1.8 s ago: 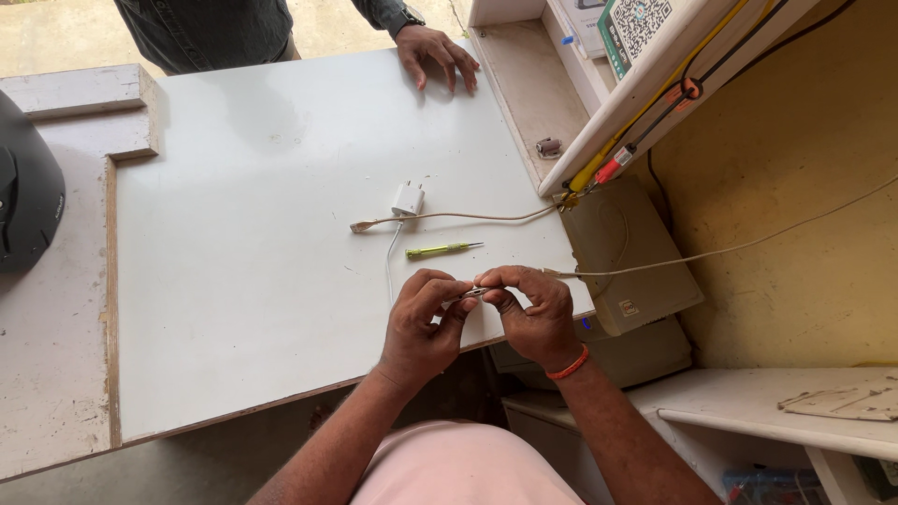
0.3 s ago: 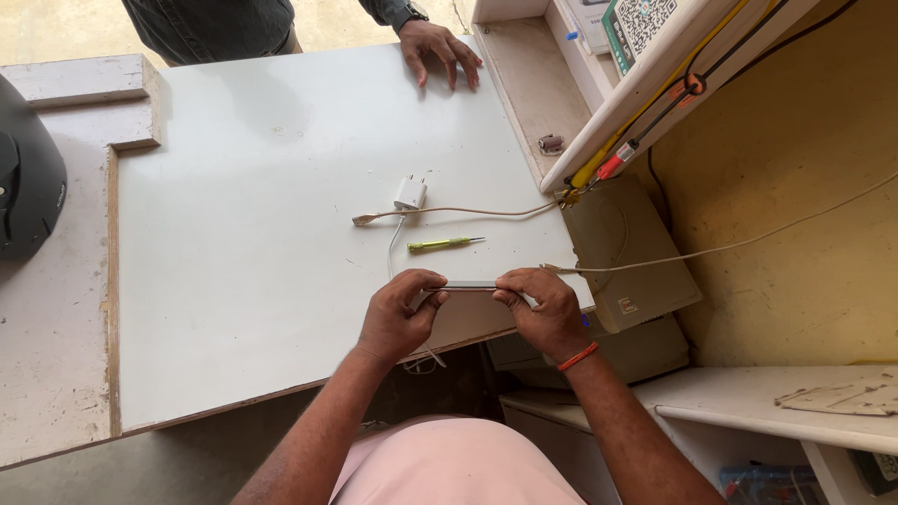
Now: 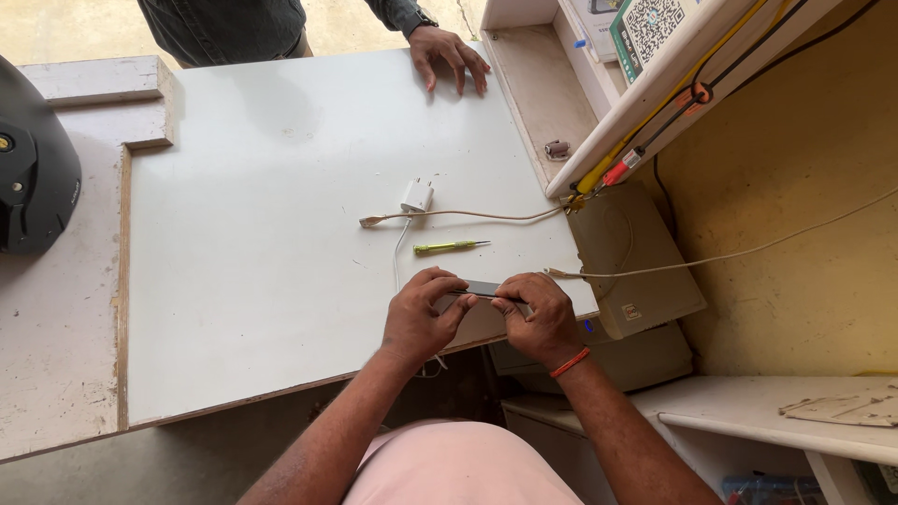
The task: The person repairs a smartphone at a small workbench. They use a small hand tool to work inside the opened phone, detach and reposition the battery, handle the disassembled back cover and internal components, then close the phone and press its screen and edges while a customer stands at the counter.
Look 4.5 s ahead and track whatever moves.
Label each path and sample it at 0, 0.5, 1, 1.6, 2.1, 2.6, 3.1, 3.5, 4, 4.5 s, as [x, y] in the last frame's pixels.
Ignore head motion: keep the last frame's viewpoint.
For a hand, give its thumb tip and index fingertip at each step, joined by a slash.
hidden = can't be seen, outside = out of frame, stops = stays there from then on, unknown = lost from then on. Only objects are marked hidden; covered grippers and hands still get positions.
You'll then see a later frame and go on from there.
smartphone with pink back: [480, 290] [484, 288] [486, 290] [482, 274] [462, 257] [488, 257] [483, 271] [483, 276] [452, 253] [462, 284]
left hand: [474, 298]/[466, 285] [475, 296]/[463, 295] [467, 299]/[458, 293] [451, 276]/[448, 276] [420, 252]/[432, 259] [474, 274]/[469, 247] [470, 278]/[465, 258] [471, 288]/[465, 269] [472, 273]/[441, 226] [461, 271]/[470, 256]
right hand: [497, 301]/[504, 295] [501, 299]/[505, 287] [515, 306]/[517, 290] [517, 277]/[517, 261] [511, 259]/[511, 244] [511, 258]/[520, 249] [496, 276]/[505, 263] [498, 281]/[503, 271] [453, 283]/[466, 261] [488, 258]/[482, 234]

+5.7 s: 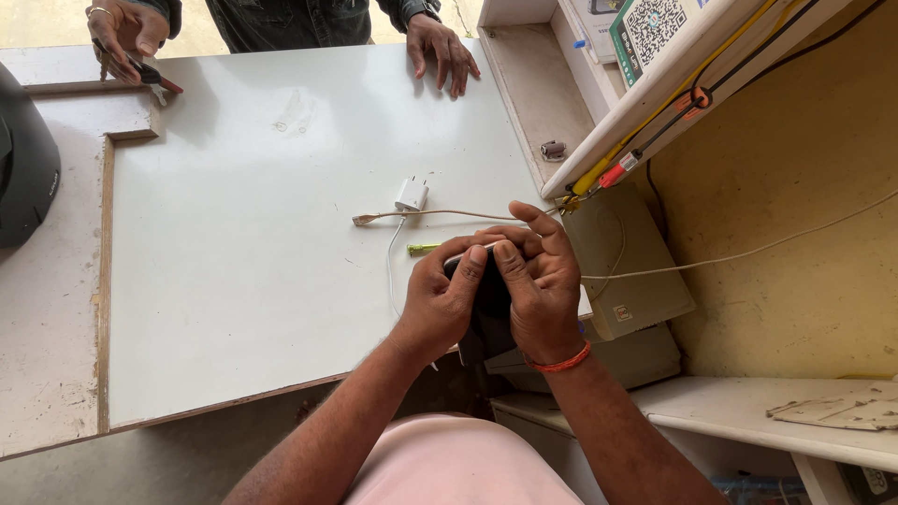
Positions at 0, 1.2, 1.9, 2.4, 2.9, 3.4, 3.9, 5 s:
smartphone with pink back: [485, 285] [453, 280] [482, 273] [473, 281] [472, 286] [470, 292] [467, 291] [426, 272]
long beige charging cable: [724, 258] [724, 258] [724, 258] [724, 258] [724, 258] [724, 258] [724, 258] [737, 284]
left hand: [482, 251]/[500, 243] [391, 245]/[405, 235] [472, 296]/[475, 292] [452, 282]/[450, 264] [455, 284]/[454, 268] [451, 290]/[456, 276] [450, 290]/[451, 275] [385, 254]/[429, 237]
right hand: [501, 247]/[509, 208] [501, 293]/[494, 279] [501, 296]/[507, 261] [490, 298]/[494, 267] [493, 300]/[496, 271] [488, 310]/[494, 280] [487, 308]/[491, 278] [531, 291]/[530, 288]

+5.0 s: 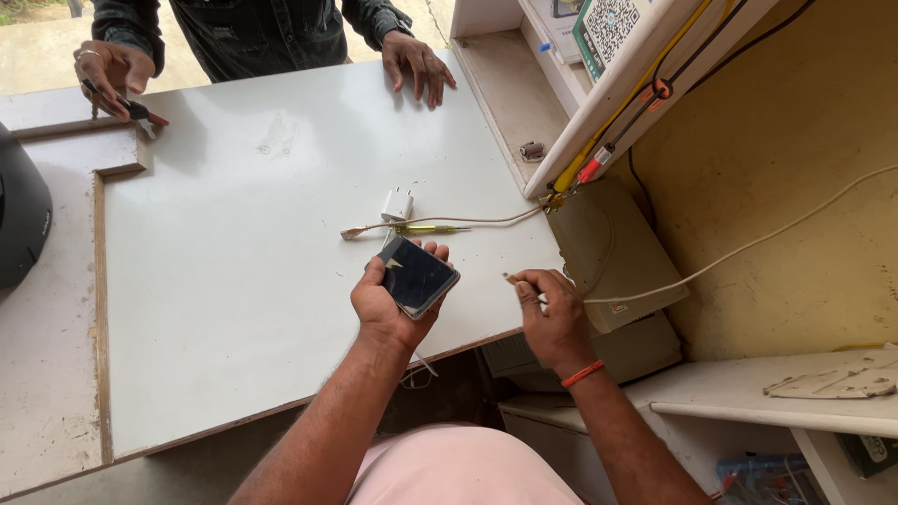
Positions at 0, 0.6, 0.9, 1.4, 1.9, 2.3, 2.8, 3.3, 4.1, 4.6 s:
smartphone with pink back: [415, 275] [425, 277] [423, 277] [420, 274] [414, 272] [411, 262] [429, 254] [433, 258] [437, 270] [438, 267]
long beige charging cable: [718, 261] [693, 261] [693, 254] [691, 259] [687, 254] [692, 273] [709, 251] [700, 244] [695, 270] [697, 265]
left hand: [373, 261]/[415, 241] [376, 264]/[419, 244] [366, 261]/[414, 243] [362, 255]/[411, 237] [358, 251]/[406, 234] [366, 231]/[406, 220] [420, 234]/[441, 227] [457, 264]/[458, 242] [462, 301]/[466, 261] [462, 302]/[468, 262]
right hand: [518, 285]/[517, 282] [474, 299]/[463, 304] [478, 300]/[467, 309] [478, 299]/[469, 308] [473, 299]/[466, 307] [476, 296]/[469, 301] [490, 294]/[486, 293] [493, 292]/[491, 289] [488, 314]/[487, 309] [490, 314]/[489, 309]

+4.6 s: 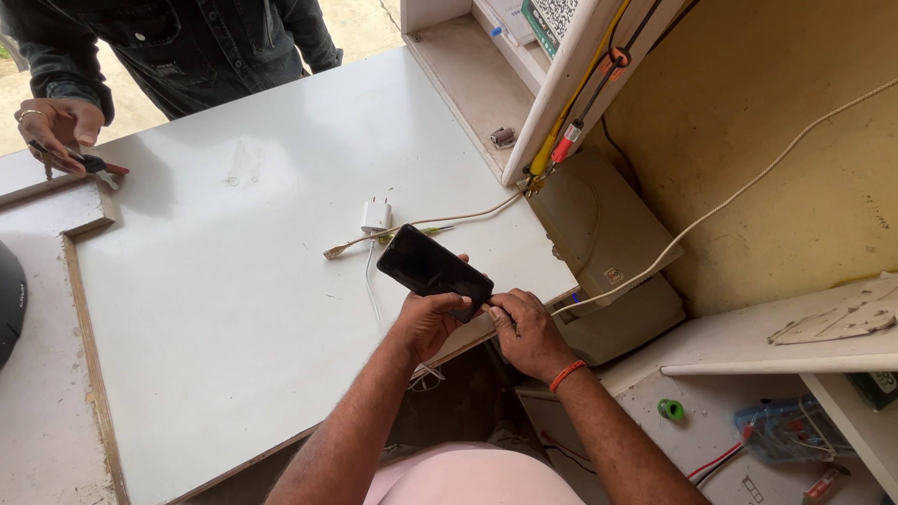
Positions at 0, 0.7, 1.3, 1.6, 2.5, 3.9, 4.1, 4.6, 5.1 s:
smartphone with pink back: [434, 271] [434, 268] [435, 267] [436, 267] [432, 269] [444, 265] [445, 267] [455, 269] [471, 263]
long beige charging cable: [692, 226] [707, 208] [705, 206] [706, 206] [747, 198] [733, 238] stops
small SIM card tray: hidden hidden hidden hidden hidden [698, 420] [642, 382] [475, 269] [472, 277]
left hand: [463, 302]/[463, 260] [464, 298]/[463, 257] [465, 297]/[462, 257] [465, 297]/[463, 257] [463, 297]/[462, 256] [475, 287]/[474, 255] [455, 258]/[474, 260] [477, 274]/[454, 265] [476, 285]/[474, 264]
right hand: [494, 309]/[492, 304] [493, 306]/[491, 301] [494, 305]/[491, 301] [494, 306]/[492, 301] [498, 310]/[498, 294] [704, 410]/[726, 400] [596, 341]/[600, 324] [482, 272]/[484, 267] [483, 277]/[481, 271]

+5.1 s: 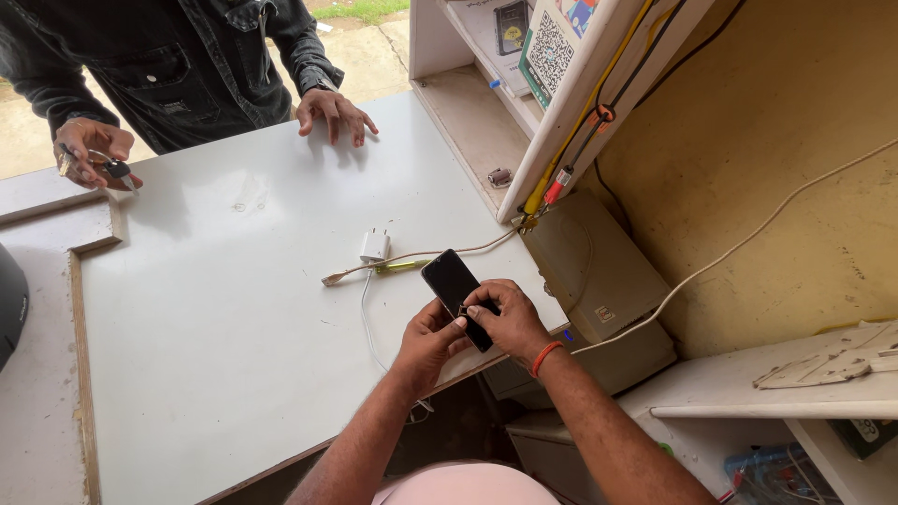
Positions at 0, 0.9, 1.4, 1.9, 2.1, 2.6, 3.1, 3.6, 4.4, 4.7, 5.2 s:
smartphone with pink back: [462, 297] [464, 297] [491, 306] stops
small SIM card tray: [462, 311] [464, 307] [434, 289] [440, 280] [443, 277] [445, 275] [442, 280] [446, 283] stops
left hand: [465, 320]/[464, 298] [452, 302]/[454, 303] [418, 290]/[425, 290] [427, 280]/[432, 284] [431, 278]/[434, 280] [434, 276]/[435, 280] [436, 294]/[433, 280] [439, 298]/[436, 285] [434, 294]/[436, 287] [427, 289]/[431, 297] [427, 290]/[429, 299]
right hand: [472, 312]/[471, 306] [477, 293]/[477, 283] [494, 278]/[486, 294] stops

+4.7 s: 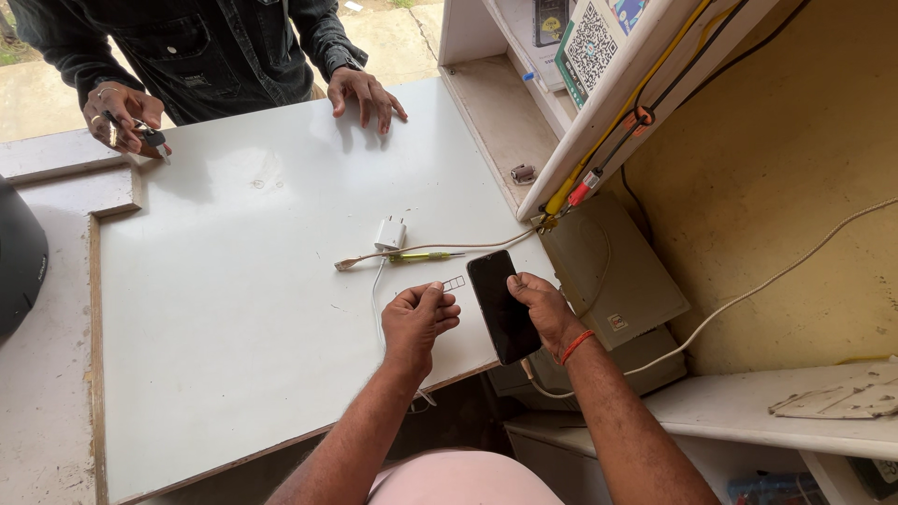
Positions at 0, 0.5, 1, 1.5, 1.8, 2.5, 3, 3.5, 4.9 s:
left hand: [437, 284]/[441, 292] [437, 285]/[439, 295] [441, 284]/[442, 294] [442, 283]/[443, 292] [445, 283]/[446, 293] [443, 281]/[452, 283] [465, 310]/[452, 279] [468, 314]/[464, 283] [468, 310]/[465, 287]
right hand: [510, 278]/[497, 289] [508, 277]/[497, 291] [507, 278]/[498, 292] [509, 276]/[497, 291] [509, 277]/[497, 290] [510, 277]/[505, 276] [512, 278]/[507, 266] stops

